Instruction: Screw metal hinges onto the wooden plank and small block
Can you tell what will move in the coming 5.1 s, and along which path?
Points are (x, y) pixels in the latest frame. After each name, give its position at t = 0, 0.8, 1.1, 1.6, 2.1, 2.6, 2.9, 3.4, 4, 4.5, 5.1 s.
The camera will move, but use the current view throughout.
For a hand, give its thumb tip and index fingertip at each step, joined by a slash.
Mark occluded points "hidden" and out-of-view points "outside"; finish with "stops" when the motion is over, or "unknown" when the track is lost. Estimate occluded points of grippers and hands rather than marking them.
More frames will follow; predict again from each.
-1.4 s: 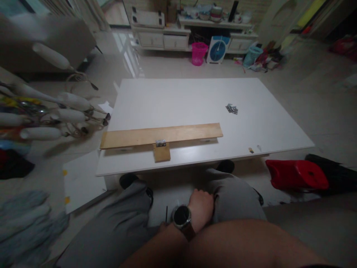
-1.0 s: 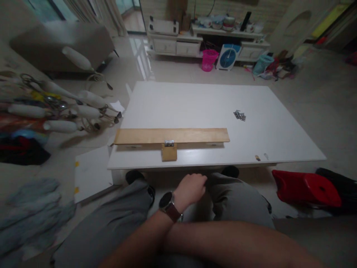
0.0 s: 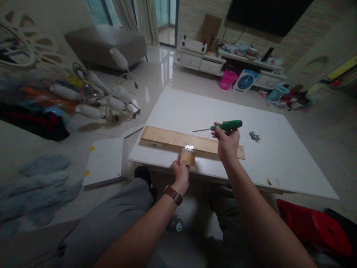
green-handled screwdriver: (223, 127) (210, 134) (210, 133) (207, 135) (206, 134) (206, 134) stops
left hand: (184, 161)/(182, 159) (190, 166)/(184, 165) (192, 165)/(188, 163) (192, 164)/(190, 159) (192, 165)/(189, 161) (192, 165)/(189, 160) (192, 164)/(189, 159) (192, 164)/(189, 160) (191, 164)/(188, 160) (187, 164)/(183, 161) (201, 138)/(205, 127)
right hand: (215, 126)/(223, 124) (203, 133)/(209, 131) (204, 134)/(211, 132) (202, 136)/(208, 134) (201, 135)/(208, 133) (200, 133)/(208, 134) (199, 132)/(207, 128) (202, 135)/(206, 120) (208, 131)/(209, 120) (209, 131)/(213, 121) (210, 133)/(213, 124)

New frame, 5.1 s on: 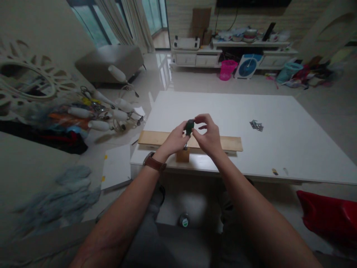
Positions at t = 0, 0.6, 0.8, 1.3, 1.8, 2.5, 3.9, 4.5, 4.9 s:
left hand: (189, 135)/(192, 124) (188, 133)/(184, 129) (188, 134)/(184, 129) (189, 133)/(189, 123) (189, 134)/(189, 121) stops
right hand: (193, 129)/(194, 120) (184, 140)/(186, 133) (186, 138)/(185, 133) (186, 137)/(184, 129) unknown

